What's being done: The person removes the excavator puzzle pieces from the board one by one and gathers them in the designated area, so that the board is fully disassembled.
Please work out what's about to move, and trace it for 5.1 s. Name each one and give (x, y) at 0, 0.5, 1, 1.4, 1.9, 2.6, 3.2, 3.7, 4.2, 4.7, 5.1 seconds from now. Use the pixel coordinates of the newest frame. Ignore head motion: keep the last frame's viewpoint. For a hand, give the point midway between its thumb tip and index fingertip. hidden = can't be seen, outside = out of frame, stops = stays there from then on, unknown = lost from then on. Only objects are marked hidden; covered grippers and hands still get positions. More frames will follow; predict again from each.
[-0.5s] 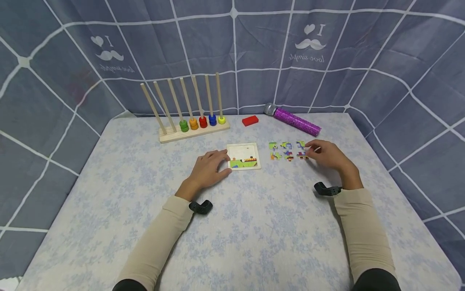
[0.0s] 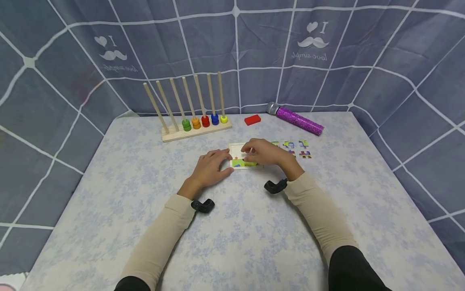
green and blue puzzle piece: (237, 162) (237, 162) (237, 162) (235, 162) (247, 156) (279, 166) stops
right hand: (241, 156) (235, 162) (234, 162) (234, 162) (244, 155) (280, 169) (276, 162) (245, 163) stops

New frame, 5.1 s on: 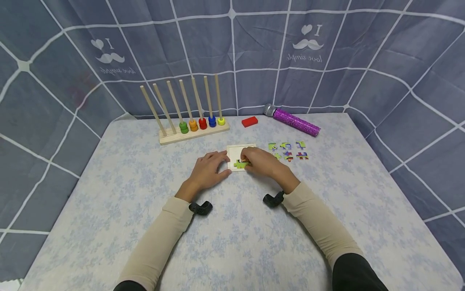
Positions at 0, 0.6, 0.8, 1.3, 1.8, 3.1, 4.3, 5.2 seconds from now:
green puzzle piece with side tabs: (242, 165) (242, 163) (249, 159) (294, 163) (292, 168) hidden hidden (292, 168)
green and orange puzzle piece: (252, 163) (252, 163) (252, 163) (252, 163) (252, 163) (252, 162) (262, 154) (306, 166)
right hand: (241, 164) (245, 162) (251, 157) (295, 164) (294, 168) (248, 162) (262, 154) (307, 169)

